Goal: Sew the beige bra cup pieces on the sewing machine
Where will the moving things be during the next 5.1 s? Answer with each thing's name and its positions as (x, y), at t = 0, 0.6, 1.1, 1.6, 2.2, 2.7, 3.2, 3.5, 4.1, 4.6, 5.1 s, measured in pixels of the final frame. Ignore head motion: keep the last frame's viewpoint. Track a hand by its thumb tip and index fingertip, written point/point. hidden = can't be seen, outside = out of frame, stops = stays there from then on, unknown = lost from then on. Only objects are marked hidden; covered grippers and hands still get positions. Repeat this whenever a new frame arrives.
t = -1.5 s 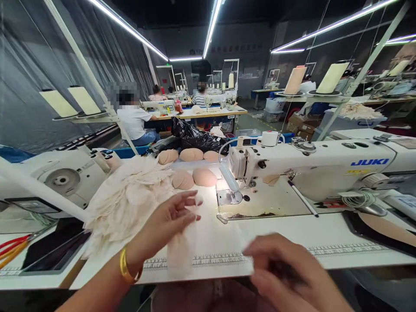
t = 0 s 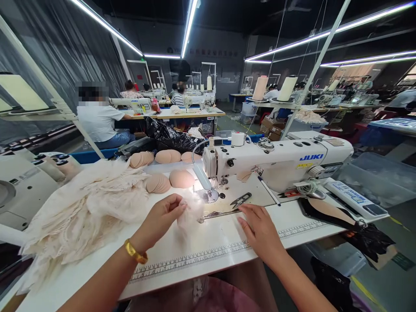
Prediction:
cream lace fabric piece: (190, 217) (190, 243) (187, 234) (191, 230) (192, 243) (181, 188) (203, 203) (205, 203) stops
beige oval bra cup pad: hidden hidden hidden (162, 178) (189, 248) (181, 191) (202, 201) (205, 202) (205, 200) stops
left hand: (188, 203)/(184, 211) (192, 225)/(189, 219) (173, 188)/(170, 181) (169, 170)/(169, 172) (196, 226)/(195, 202) (172, 202)/(173, 209) (195, 202)/(195, 211) (199, 201)/(199, 209) (203, 199)/(203, 206) (204, 197)/(206, 198) (202, 197)/(207, 197)
right hand: (239, 217)/(236, 209) (201, 232)/(207, 230) (196, 211)/(203, 220) (201, 207)/(205, 216) (204, 231)/(201, 228) (203, 201)/(197, 204) (214, 203)/(208, 207) (219, 202)/(210, 203) stops

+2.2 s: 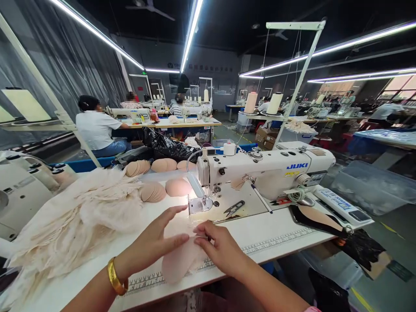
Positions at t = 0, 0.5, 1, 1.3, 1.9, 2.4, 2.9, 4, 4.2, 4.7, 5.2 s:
cream lace fabric piece: (184, 251) (175, 197) (197, 212) (200, 211) (199, 211) (202, 210) (201, 209) (202, 207) (201, 207) (196, 214) (170, 246)
beige oval bra cup pad: (181, 257) (175, 199) (197, 210) (199, 210) (200, 208) (202, 208) (201, 207) (202, 206) (201, 206) (195, 217) (172, 250)
left hand: (188, 233)/(189, 210) (167, 210)/(167, 218) (189, 211)/(189, 220) (193, 210)/(193, 217) (197, 207)/(197, 215) (199, 206)/(200, 206) (197, 205)/(201, 205) (193, 204)/(202, 206) (191, 205)/(200, 206) (181, 216)/(194, 214) (171, 237)/(179, 233)
right hand: (196, 239)/(194, 236) (196, 209)/(190, 213) (208, 212)/(202, 216) (213, 210)/(205, 212) (214, 211)/(203, 210) (212, 209)/(207, 211) (211, 209)/(207, 211) (214, 209)/(208, 211) (214, 210)/(207, 212) (210, 209)/(208, 206) (185, 259)/(186, 246)

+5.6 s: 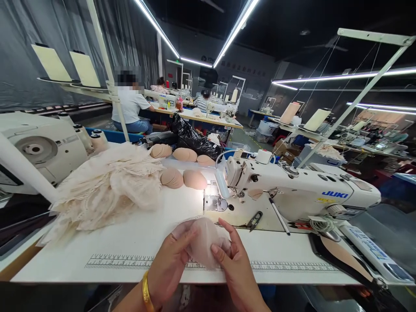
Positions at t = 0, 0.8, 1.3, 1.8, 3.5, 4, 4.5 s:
cream lace fabric piece: (202, 240) (207, 241) (209, 241) (220, 248) (218, 228) (217, 223) (218, 213)
beige oval bra cup pad: (204, 242) (210, 242) (212, 241) (222, 235) (220, 214) (220, 212) (217, 201)
left hand: (200, 227)/(203, 219) (203, 221)/(208, 225) (209, 218)/(214, 222) (203, 251)/(207, 256) unknown
right hand: (215, 242)/(219, 220) (218, 238)/(225, 223) (217, 240)/(225, 222) (226, 224)/(221, 232) (236, 209)/(227, 211) (233, 212)/(230, 220) (238, 205)/(229, 202)

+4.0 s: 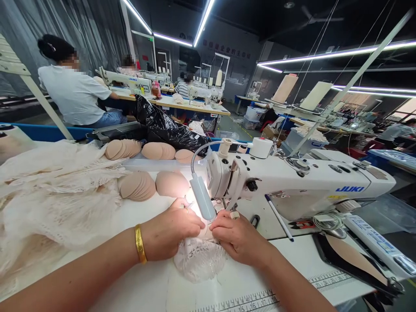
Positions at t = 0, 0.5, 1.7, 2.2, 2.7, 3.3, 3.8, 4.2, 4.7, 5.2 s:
cream lace fabric piece: (201, 253) (201, 238) (199, 228) (210, 231) (204, 226) (202, 227) (203, 223) (205, 227) (201, 224) (197, 221)
beige oval bra cup pad: (205, 233) (199, 218) (199, 226) (206, 234) (203, 227) (202, 228) (202, 224) (205, 228) (202, 226) (197, 219)
right hand: (222, 232)/(220, 245) (229, 219)/(217, 216) (210, 230)/(206, 232) (227, 225)/(225, 233) (216, 223)/(208, 221) (217, 224)/(210, 222) (222, 215)/(217, 216) (223, 216)/(218, 216) (221, 220)/(217, 220) (213, 237)/(210, 244)

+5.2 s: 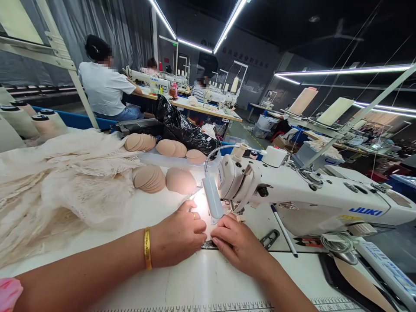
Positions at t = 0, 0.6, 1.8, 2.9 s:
cream lace fabric piece: (205, 217) (198, 200) (190, 220) (190, 220)
beige oval bra cup pad: (205, 215) (198, 198) (190, 216) (190, 216)
cream lace fabric piece: hidden hidden (143, 287) (149, 276)
left hand: (200, 237)/(193, 243) (201, 221)/(199, 226) (130, 257)/(120, 247) (131, 208)/(134, 203)
right hand: (217, 236)/(213, 243) (218, 226)/(210, 224) (166, 252)/(168, 243) (171, 257)/(174, 258)

